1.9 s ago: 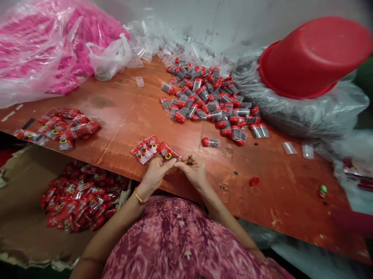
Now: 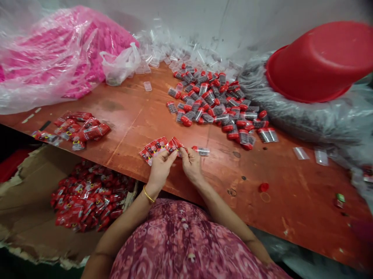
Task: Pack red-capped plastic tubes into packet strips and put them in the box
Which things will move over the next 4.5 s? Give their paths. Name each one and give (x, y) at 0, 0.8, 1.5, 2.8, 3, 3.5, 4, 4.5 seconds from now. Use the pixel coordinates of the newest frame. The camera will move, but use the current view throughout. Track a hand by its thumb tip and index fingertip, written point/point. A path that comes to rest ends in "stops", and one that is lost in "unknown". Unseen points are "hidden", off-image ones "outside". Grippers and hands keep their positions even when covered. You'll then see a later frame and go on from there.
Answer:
red printed packet: (174, 146) (173, 151) (179, 155) (176, 155) (177, 157) (178, 159) (180, 155) (174, 157)
red-capped plastic tube: (201, 151) (198, 153) (191, 171) (187, 176) (187, 176) (186, 173) (187, 166) (179, 163)
left hand: (178, 150)/(177, 155) (174, 148)/(171, 152) (181, 155)/(178, 159) (177, 154)/(173, 162) (178, 155)/(174, 163) (178, 156)/(175, 167) (185, 162)/(180, 155) (185, 158)/(181, 158)
right hand: (181, 149)/(181, 158) (200, 157)/(199, 151) (195, 167)/(189, 173) (193, 173)/(184, 177) (192, 174)/(184, 178) (193, 172)/(184, 173) (194, 165)/(186, 165) (189, 165)/(184, 165)

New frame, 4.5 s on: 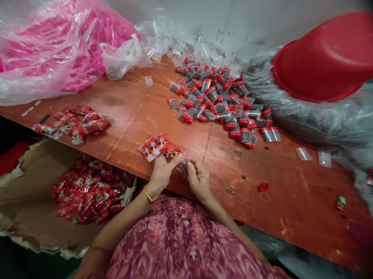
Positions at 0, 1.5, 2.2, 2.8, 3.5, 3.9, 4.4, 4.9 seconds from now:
red printed packet: hidden (164, 141) (164, 144) (169, 141) (172, 151) (175, 151) (176, 151) (177, 154)
red-capped plastic tube: hidden hidden (201, 145) (203, 145) (203, 145) (198, 151) (192, 165) (192, 169)
left hand: (184, 155)/(180, 155) (118, 157)/(116, 152) (164, 146)/(165, 143) (167, 140)/(168, 137) (174, 148)/(171, 149) (174, 146)/(172, 150) (173, 146)/(173, 150) (178, 147)/(175, 153)
right hand: (189, 162)/(183, 162) (208, 139)/(214, 129) (183, 154)/(183, 148) (175, 150)/(175, 144) (192, 148)/(185, 148) (201, 149)/(196, 146) (195, 168)/(188, 160) (194, 174)/(188, 164)

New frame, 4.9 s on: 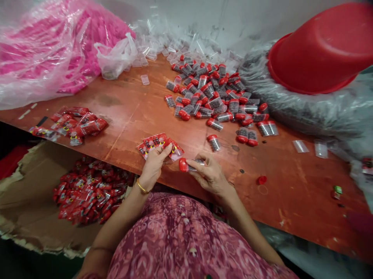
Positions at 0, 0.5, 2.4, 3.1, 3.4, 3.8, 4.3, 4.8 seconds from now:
red printed packet: (175, 150) (175, 152) (74, 182) hidden hidden hidden hidden hidden
red-capped plastic tube: (190, 164) (186, 159) (75, 181) hidden hidden hidden hidden hidden
red-capped plastic tube: (214, 143) (214, 143) (214, 141) (194, 150) (196, 150) stops
red printed packet: hidden hidden (164, 142) (164, 142) (164, 142) (175, 141) (171, 150) (170, 146)
left hand: (176, 144)/(173, 150) (176, 146)/(174, 150) (92, 184)/(90, 188) (163, 142)/(165, 142) (163, 139)/(165, 142) (171, 141)/(171, 136) (176, 151)/(173, 153) (173, 145)/(169, 149)
right hand: (192, 170)/(186, 160) (188, 165)/(183, 155) (211, 142)/(215, 138) (190, 152)/(194, 143) (193, 151)/(196, 143) (175, 143)/(171, 144) (177, 152)/(177, 162) (193, 156)/(198, 146)

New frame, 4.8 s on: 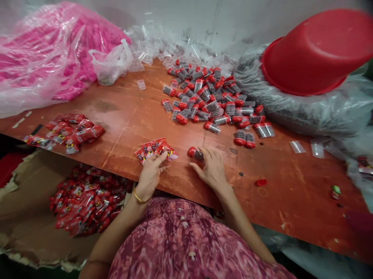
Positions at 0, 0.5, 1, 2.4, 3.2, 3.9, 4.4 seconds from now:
red-capped plastic tube: (196, 154) (193, 168) (187, 168) (180, 160) (171, 156) (100, 168) hidden
red printed packet: (168, 152) (173, 153) (175, 157) (171, 147) (166, 150) (101, 169) hidden
left hand: (170, 152)/(166, 155) (172, 150)/(170, 156) (177, 156)/(175, 158) (172, 155)/(176, 159) (173, 152)/(175, 156) (117, 168)/(119, 177) unknown
right hand: (191, 161)/(195, 150) (203, 166)/(196, 170) (194, 165)/(191, 170) (186, 164)/(181, 159) unknown

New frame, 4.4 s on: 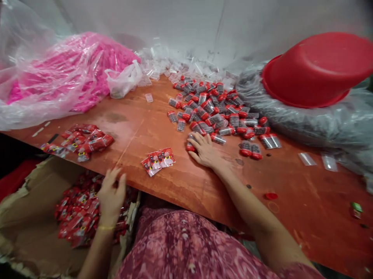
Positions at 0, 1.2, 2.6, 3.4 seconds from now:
red printed packet: (168, 157) (178, 157) (173, 164) (176, 167)
red-capped plastic tube: (191, 143) (202, 161) (202, 168) (191, 184)
right hand: (189, 150)/(187, 140) (181, 160)/(180, 168) (204, 171)/(203, 169) (196, 182)/(192, 183)

